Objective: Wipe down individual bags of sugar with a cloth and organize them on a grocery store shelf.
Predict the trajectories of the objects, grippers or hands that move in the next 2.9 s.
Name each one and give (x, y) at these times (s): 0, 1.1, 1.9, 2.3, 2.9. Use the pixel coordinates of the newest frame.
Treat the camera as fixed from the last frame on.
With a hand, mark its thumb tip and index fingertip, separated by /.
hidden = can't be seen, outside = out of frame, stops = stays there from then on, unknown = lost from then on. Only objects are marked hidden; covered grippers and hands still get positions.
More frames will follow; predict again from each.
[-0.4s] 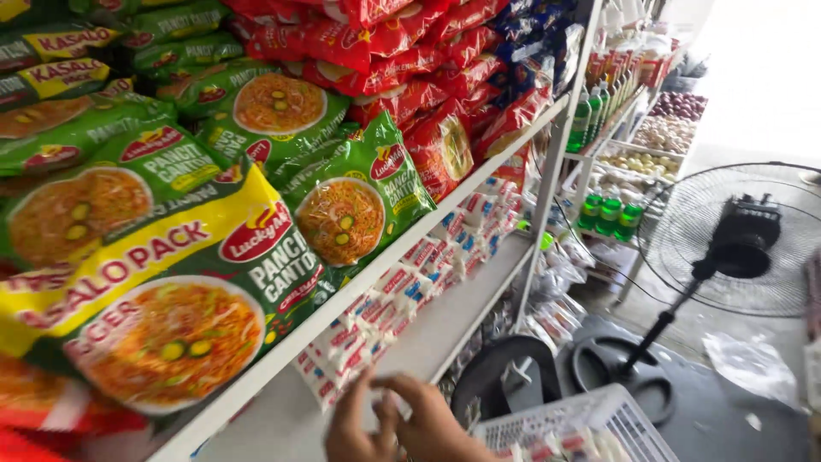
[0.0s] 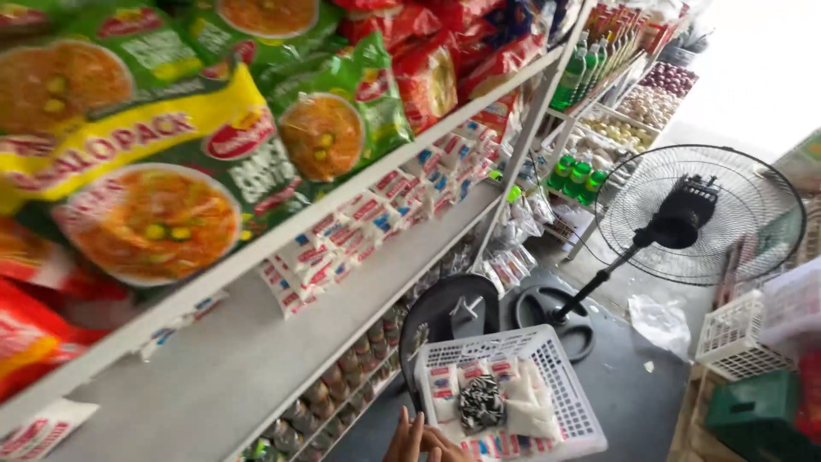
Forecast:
black-and-white patterned cloth: (481, 402) (481, 402) (481, 402) (483, 409) (488, 436)
small white sugar bag: (529, 418) (529, 418) (514, 409) (521, 427) (502, 409)
left hand: (437, 444)/(420, 410) (530, 388)/(494, 364) (487, 419)/(462, 397) (492, 431)/(473, 393) (476, 429)/(467, 414)
right hand: (430, 440)/(414, 420) (524, 402)/(507, 362) (528, 419)/(528, 393) (535, 441)/(523, 399) (518, 424)/(517, 394)

